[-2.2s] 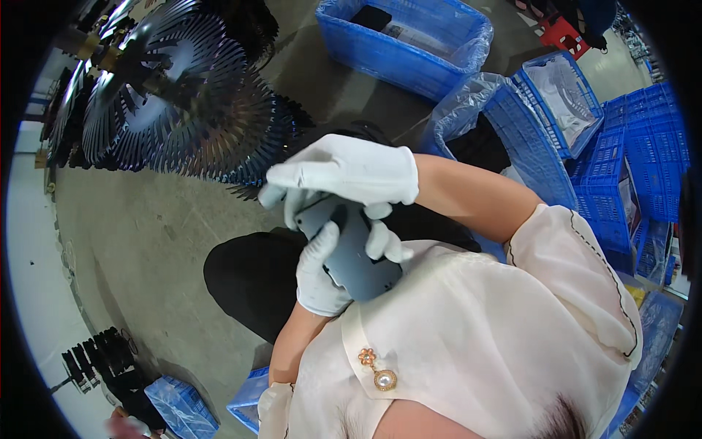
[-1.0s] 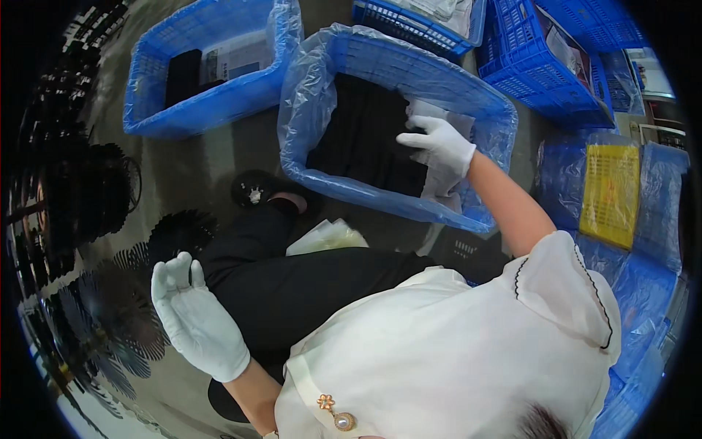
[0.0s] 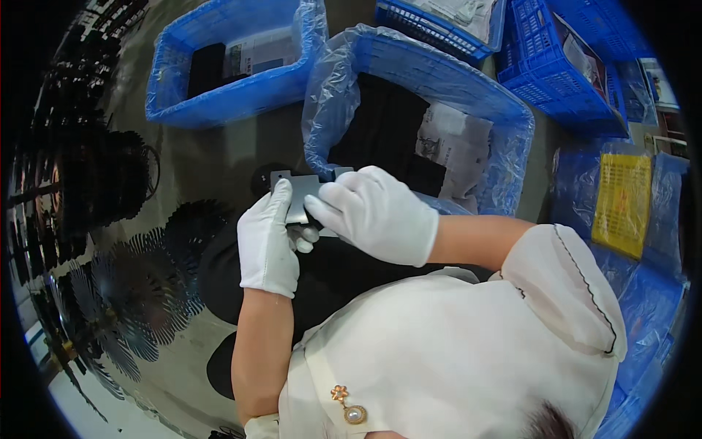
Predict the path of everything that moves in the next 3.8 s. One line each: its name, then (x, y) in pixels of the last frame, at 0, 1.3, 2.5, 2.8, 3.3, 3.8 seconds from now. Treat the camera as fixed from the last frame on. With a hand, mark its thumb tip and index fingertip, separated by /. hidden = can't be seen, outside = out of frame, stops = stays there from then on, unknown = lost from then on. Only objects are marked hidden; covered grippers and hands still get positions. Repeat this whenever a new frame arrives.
stack of black metal plates: (307, 198) (426, 154) (425, 169) (425, 169) hidden hidden
left hand: (282, 180)/(301, 191) (247, 195)/(287, 182) (244, 199)/(289, 184) (253, 201)/(293, 186) (327, 248)/(264, 248) (296, 327)/(285, 326)
right hand: (337, 226)/(315, 202) (434, 161)/(429, 150) (435, 144)/(434, 157) (441, 136)/(442, 147) (172, 166)/(157, 99) (81, 276)/(94, 306)

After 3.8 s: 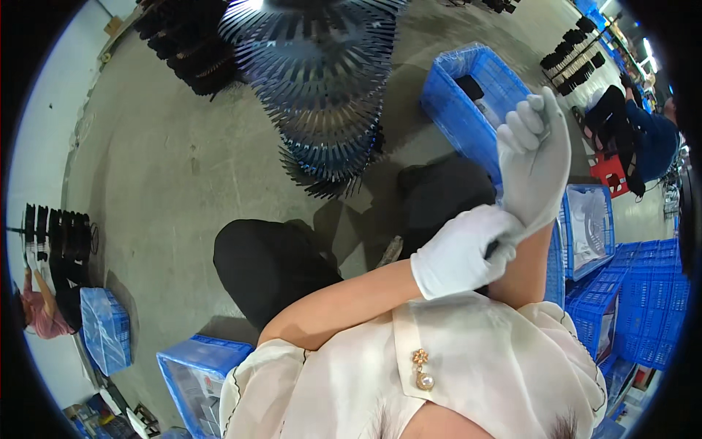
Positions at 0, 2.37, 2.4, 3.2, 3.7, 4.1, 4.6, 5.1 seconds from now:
tiered metal rack with pronged discs: (324, 88) (335, 94) (335, 94) (322, 110) (325, 110) stops
left hand: (497, 250)/(507, 241) (290, 164)/(291, 161) (289, 164)/(291, 161) (315, 200)/(336, 181) (321, 196)/(323, 178) stops
right hand: (549, 100)/(531, 98) (370, 156)/(362, 158) (369, 156)/(362, 158) (349, 188)/(327, 176) (352, 184)/(331, 176) (354, 185)/(335, 177) (352, 182)/(334, 178) (346, 186)/(345, 173)

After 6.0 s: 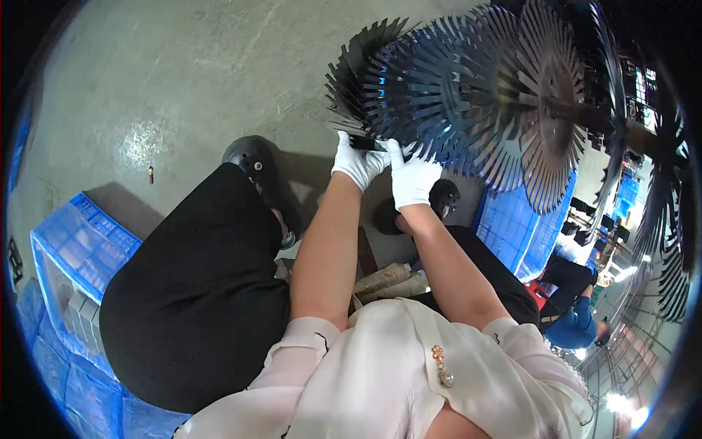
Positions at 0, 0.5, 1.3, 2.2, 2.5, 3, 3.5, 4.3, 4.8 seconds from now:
stack of black metal plates: (364, 142) (366, 144) (360, 137) (354, 139) (358, 136) (357, 132) (358, 133) (349, 139) (376, 167)
tiered metal rack with pronged discs: (488, 99) (492, 99) (488, 102) (491, 101) (490, 100) (494, 99) (491, 100) (506, 92) (506, 92)
left hand: (341, 127)/(376, 117) (344, 129)/(373, 121) (345, 123)/(366, 112) (332, 123)/(362, 124) (334, 122)/(361, 121) (346, 122)/(359, 120) (352, 122)/(360, 120) (341, 127)/(355, 126) (373, 138)/(394, 151)
right hand: (389, 142)/(421, 133) (389, 142)/(417, 137) (380, 137)/(417, 129) (378, 124)/(415, 118) (377, 127)/(413, 121) (378, 129)/(413, 121) (378, 129)/(414, 119) (378, 176)/(387, 165) (383, 189)/(395, 175)

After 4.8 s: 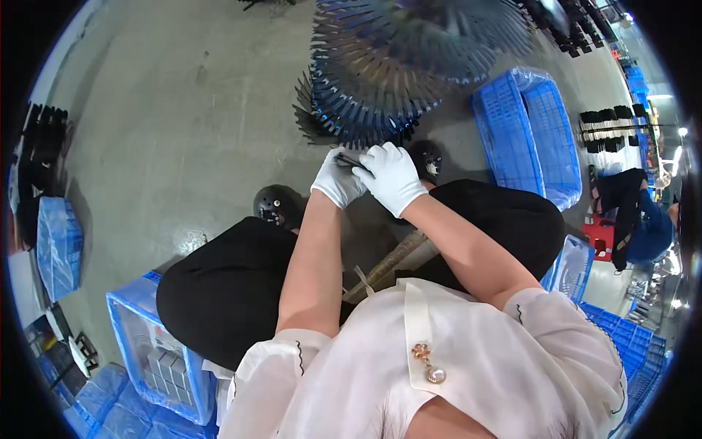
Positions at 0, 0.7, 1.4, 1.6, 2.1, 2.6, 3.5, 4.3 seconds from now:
stack of black metal plates: (350, 162) (369, 169) (328, 147) (330, 148) (333, 147) (332, 147) (325, 150) (326, 142)
tiered metal rack with pronged discs: (389, 49) (389, 49) (395, 64) (397, 67) (399, 67) (410, 70) stops
left hand: (341, 146)/(358, 146) (383, 178)/(356, 164) (339, 142)/(322, 146) (343, 140)/(328, 148) (347, 143)/(321, 145) (347, 143)/(321, 144) (337, 145)/(311, 146) (339, 140)/(315, 138)
right hand: (359, 173)/(365, 160) (374, 175)/(381, 178) (356, 150)/(345, 129) (359, 153)/(345, 134) (358, 155)/(344, 134) (354, 143)/(365, 130) (349, 143)/(371, 124) (342, 140)/(369, 120)

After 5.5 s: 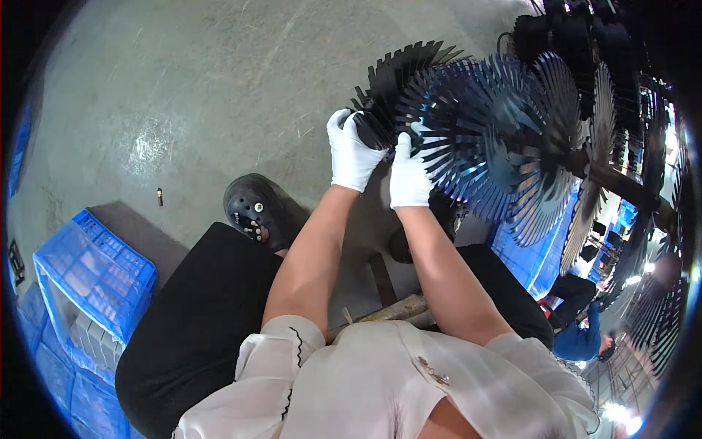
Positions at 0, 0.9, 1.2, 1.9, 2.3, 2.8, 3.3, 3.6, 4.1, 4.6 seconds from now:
stack of black metal plates: (372, 130) (365, 127) (370, 119) (370, 120) (367, 111) (370, 108) (350, 105) (279, 89) (426, 217) (531, 411)
tiered metal rack with pronged discs: (526, 145) (528, 143) (526, 144) (530, 148) (529, 148) (522, 151) (517, 147) (525, 138) (575, 182) (575, 182)
left hand: (385, 140)/(359, 115) (381, 135)/(353, 112) (384, 130)/(357, 106) (383, 131)/(359, 105) (377, 123)/(357, 97) (382, 121)/(363, 94) (367, 114)/(339, 90) (307, 77)/(271, 81) (415, 194)/(439, 180) outside/(539, 398)
right hand: (403, 137)/(425, 135) (393, 144)/(415, 125) (392, 127)/(438, 136) (389, 126)/(435, 136) (387, 124)/(438, 132) (384, 121)/(436, 136) (384, 120)/(433, 132) (386, 141)/(421, 132) (415, 260)/(405, 241) (589, 364)/(562, 360)

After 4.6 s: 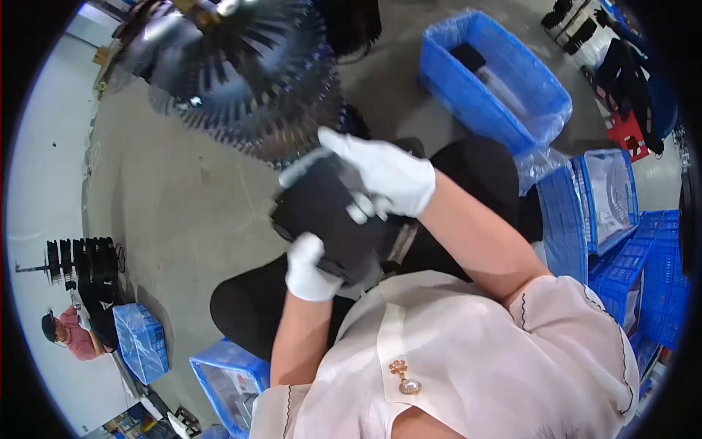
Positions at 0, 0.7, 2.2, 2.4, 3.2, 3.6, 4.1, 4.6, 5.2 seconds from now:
stack of black metal plates: (327, 217) (166, 272) (175, 261) (176, 261) (171, 271) (167, 283) (167, 285) (183, 271) (191, 264)
notched black metal plate: hidden (340, 207) (356, 208) (359, 210) (276, 217) (218, 253) (219, 237) (201, 238) (210, 257)
left hand: (301, 232)/(347, 201) (144, 282)/(147, 236) (157, 264)/(170, 243) (157, 263)/(170, 242) (152, 275)/(162, 252) (156, 285)/(158, 259) (163, 291)/(172, 248) (172, 271)/(185, 241) (178, 255)/(186, 232)
right hand: (323, 135)/(301, 173) (352, 212)/(349, 202) (365, 213)/(361, 199) (366, 216)/(362, 204) (283, 220)/(274, 215) (242, 271)/(224, 274) (197, 216)/(191, 194) (179, 209)/(189, 202) (159, 241)/(175, 239)

